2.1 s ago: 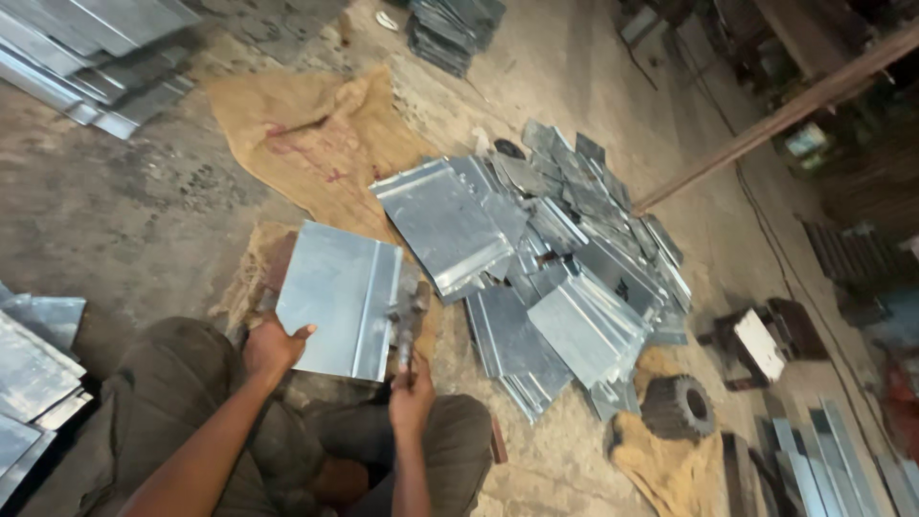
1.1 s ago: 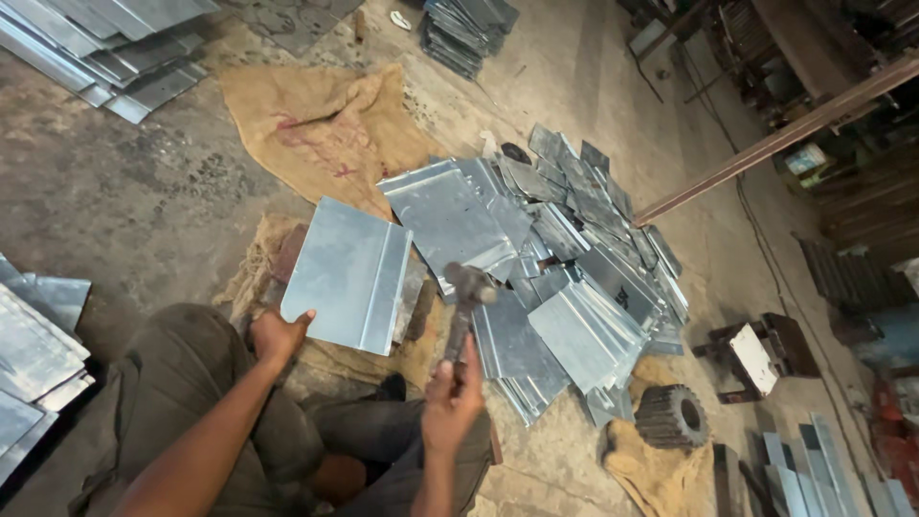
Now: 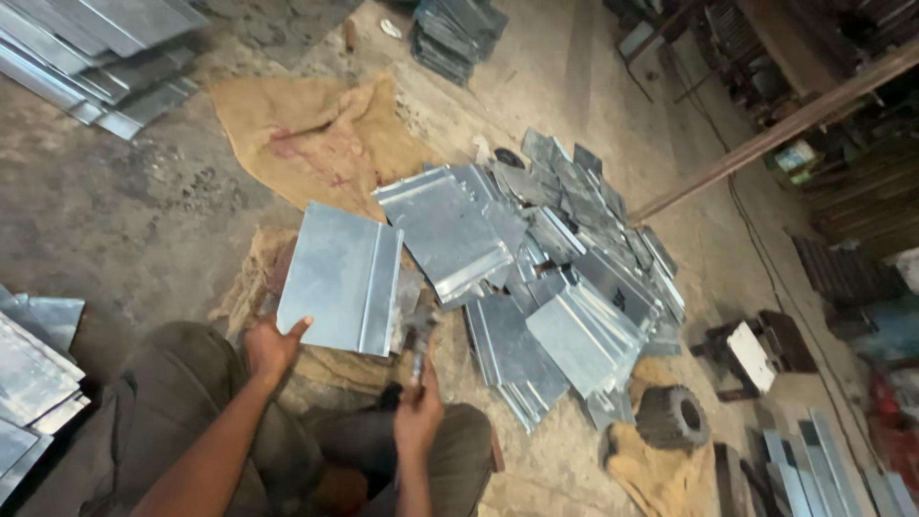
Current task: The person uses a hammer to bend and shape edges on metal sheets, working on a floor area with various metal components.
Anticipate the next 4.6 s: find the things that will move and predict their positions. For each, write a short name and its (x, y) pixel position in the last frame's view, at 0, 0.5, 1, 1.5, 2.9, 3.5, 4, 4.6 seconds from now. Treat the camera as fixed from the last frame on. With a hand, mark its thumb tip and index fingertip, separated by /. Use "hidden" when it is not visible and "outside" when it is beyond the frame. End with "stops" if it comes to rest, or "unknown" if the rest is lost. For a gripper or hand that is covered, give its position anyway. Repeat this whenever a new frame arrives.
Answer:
ball-peen hammer: (419, 346) (412, 349) (528, 340) (439, 332) (449, 343) (435, 335) (449, 328) (421, 324)
left hand: (311, 318)/(287, 315) (310, 316)/(284, 314) (316, 318)/(291, 311) (312, 313)/(281, 307) (309, 311)/(286, 303) (303, 321)/(286, 309) (302, 331)/(279, 323) (301, 337)/(277, 327)
right hand: (413, 380)/(428, 353) (414, 376)/(432, 355) (482, 388)/(516, 368) (423, 383)/(442, 362) (422, 393)/(442, 372) (415, 383)/(429, 367) (428, 375)/(441, 360) (408, 362)/(422, 348)

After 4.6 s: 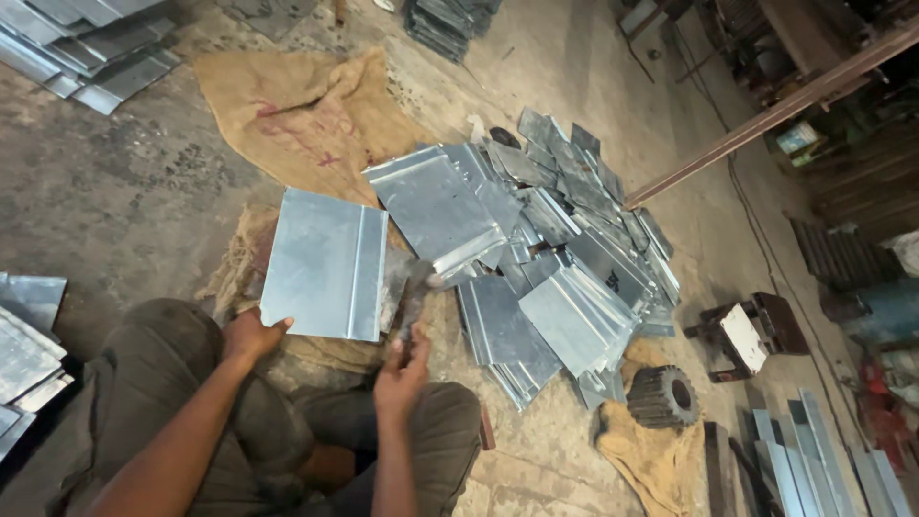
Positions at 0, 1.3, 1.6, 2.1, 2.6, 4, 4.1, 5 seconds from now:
ball-peen hammer: (409, 304) (398, 332) (419, 315) (393, 317) (394, 304) (434, 307) (404, 304) (417, 324)
ridged galvanized metal sheet: (326, 266) (335, 279) (324, 303) (316, 315) (315, 326) (319, 287) (314, 278) (318, 253)
left hand: (292, 320)/(270, 310) (305, 307)/(277, 287) (295, 330)/(265, 313) (284, 345)/(249, 325) (281, 358)/(246, 343) (289, 316)/(255, 311) (288, 308)/(253, 305) (293, 283)/(250, 268)
right hand: (397, 342)/(411, 328) (394, 367)/(401, 353) (410, 362)/(422, 344) (393, 343)/(399, 324) (398, 322)/(410, 306) (409, 342)/(405, 349) (393, 338)/(395, 342) (407, 362)/(405, 360)

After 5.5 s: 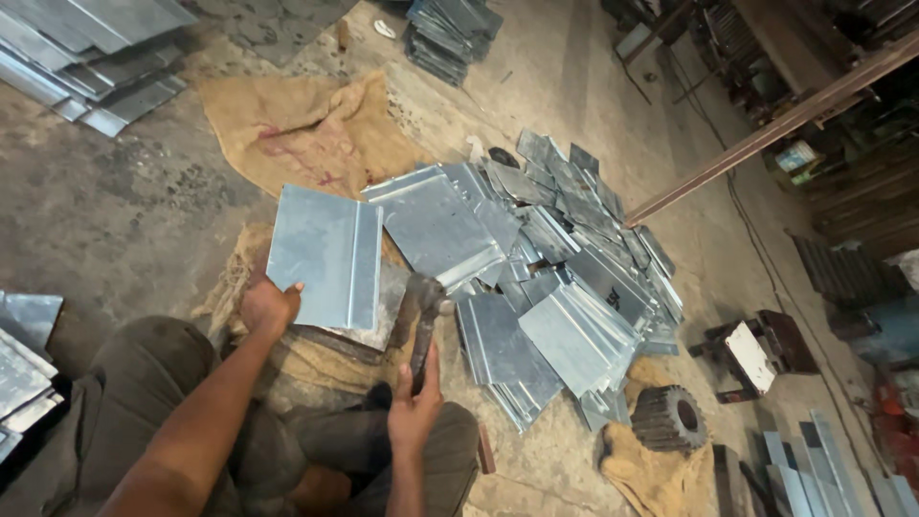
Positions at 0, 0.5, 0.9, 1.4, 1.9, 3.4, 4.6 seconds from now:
ball-peen hammer: (425, 327) (406, 337) (424, 332) (417, 323) (402, 328) (436, 376) (411, 341)
ridged galvanized metal sheet: (326, 258) (326, 259) (333, 296) (320, 334) (319, 345) (392, 298) (310, 339)
left hand: (300, 287)/(263, 274) (300, 289)/(269, 272) (299, 320)/(265, 298) (286, 360)/(246, 348) (286, 377)/(246, 369) (341, 294)/(357, 283) (287, 348)/(258, 325)
right hand: (404, 367)/(430, 342) (391, 373)/(413, 353) (406, 374)/(429, 351) (402, 365)/(420, 345) (394, 361)/(408, 341) (425, 376)/(436, 367) (394, 363)/(422, 341)

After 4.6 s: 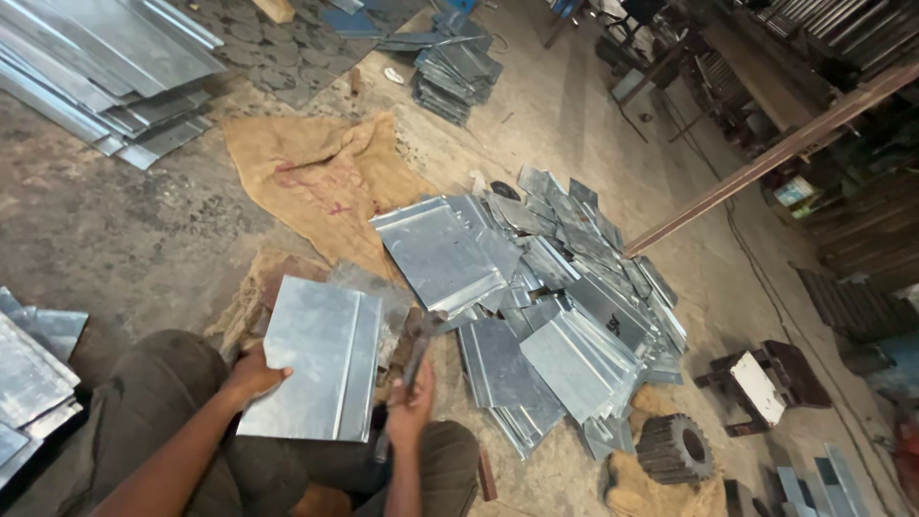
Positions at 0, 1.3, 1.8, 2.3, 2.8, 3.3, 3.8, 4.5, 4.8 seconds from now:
ball-peen hammer: (414, 359) (411, 322) (416, 322) (412, 327) (420, 337) (408, 331) (394, 336) (404, 331) (383, 342)
ridged galvanized metal sheet: (317, 359) (316, 361) (313, 336) (316, 331) (326, 314) (324, 297) (323, 291) (318, 281) (313, 274)
left hand: (295, 367)/(269, 345) (286, 368)/(259, 364) (286, 349)/(261, 351) (293, 350)/(270, 332) (306, 334)/(279, 321) (304, 314)/(272, 298) (301, 306)/(272, 300) (298, 293)/(266, 290) (296, 289)/(265, 289)
right hand: (396, 380)/(423, 359) (410, 358)/(393, 371) (413, 366)/(396, 383) (398, 373)/(393, 382) (403, 381)/(399, 392) (392, 379)/(397, 380) (385, 375)/(398, 360) (397, 377)/(409, 359) (386, 376)/(400, 360)

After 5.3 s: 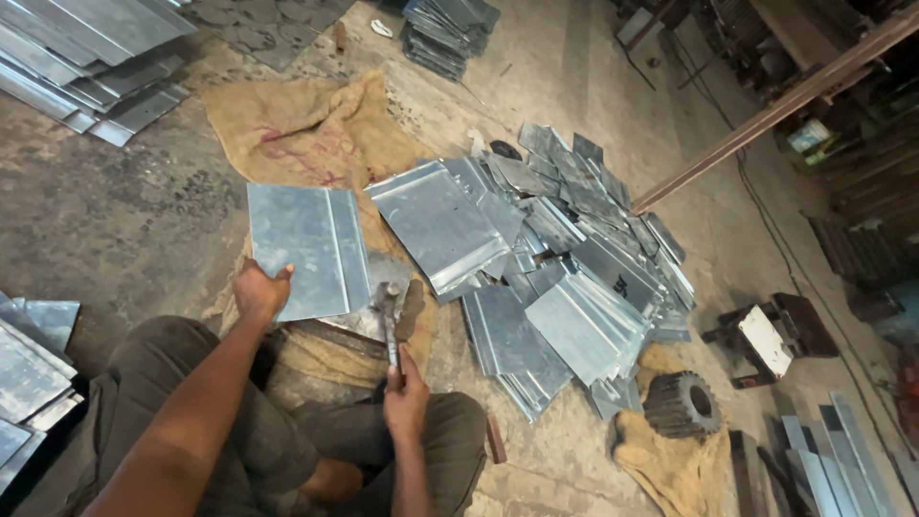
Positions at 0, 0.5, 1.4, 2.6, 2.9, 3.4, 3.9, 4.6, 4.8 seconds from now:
ball-peen hammer: (389, 325) (397, 330) (408, 317) (386, 327) (556, 310) (399, 302) (605, 327) (636, 295) (551, 337)
ridged galvanized metal sheet: (309, 251) (317, 275) (329, 336) (327, 357) (335, 351) (340, 355) (339, 347) (336, 356) (338, 356)
left hand: (291, 272)/(260, 269) (295, 288)/(266, 279) (305, 352)/(275, 344) (313, 354)/(289, 343) (312, 352)/(289, 342) (315, 356)/(288, 351) (312, 354)/(292, 344) (307, 360)/(286, 352) (307, 360)/(286, 352)
right hand: (395, 369)/(406, 347) (395, 373)/(408, 349) (401, 365)/(417, 343) (395, 358)/(383, 375) (498, 349)/(471, 327) (410, 344)/(400, 353) (534, 314)/(553, 282) (568, 292)/(589, 272) (495, 305)/(493, 300)

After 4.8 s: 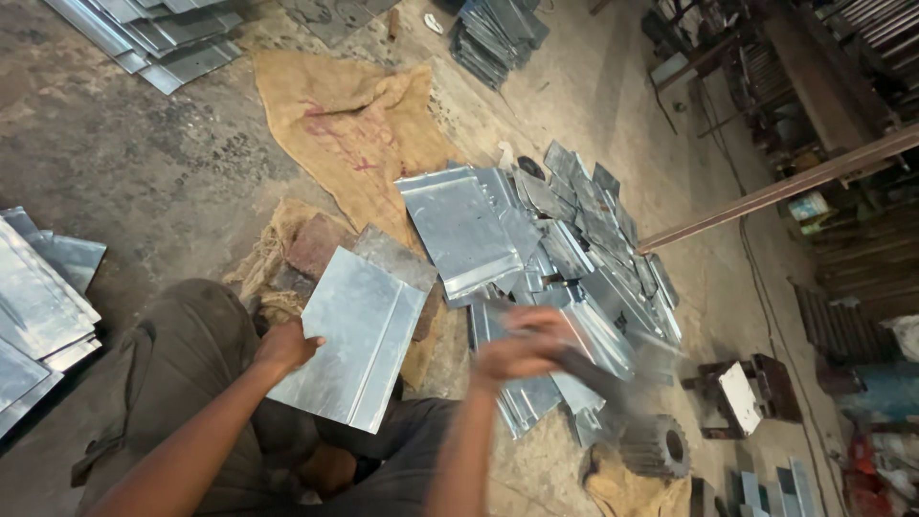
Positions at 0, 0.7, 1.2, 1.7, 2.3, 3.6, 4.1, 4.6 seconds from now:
ball-peen hammer: (592, 376) (624, 389) (516, 290) (432, 297) (419, 300) (657, 387) (550, 328) (410, 314)
ridged galvanized metal sheet: (352, 339) (353, 334) (349, 334) (348, 334) (345, 335) (364, 321) (361, 325) (356, 323)
left hand: (322, 339)/(300, 326) (321, 335)/(298, 324) (317, 334)/(291, 325) (321, 331)/(292, 317) (323, 332)/(297, 323) (326, 313)/(303, 308) stops
right hand: (542, 334)/(537, 327) (561, 369)/(558, 339) (493, 327)/(482, 328) (428, 316)/(425, 323) (417, 326)/(424, 329) (597, 365)/(599, 338) (537, 342)/(520, 349) (430, 331)/(416, 340)

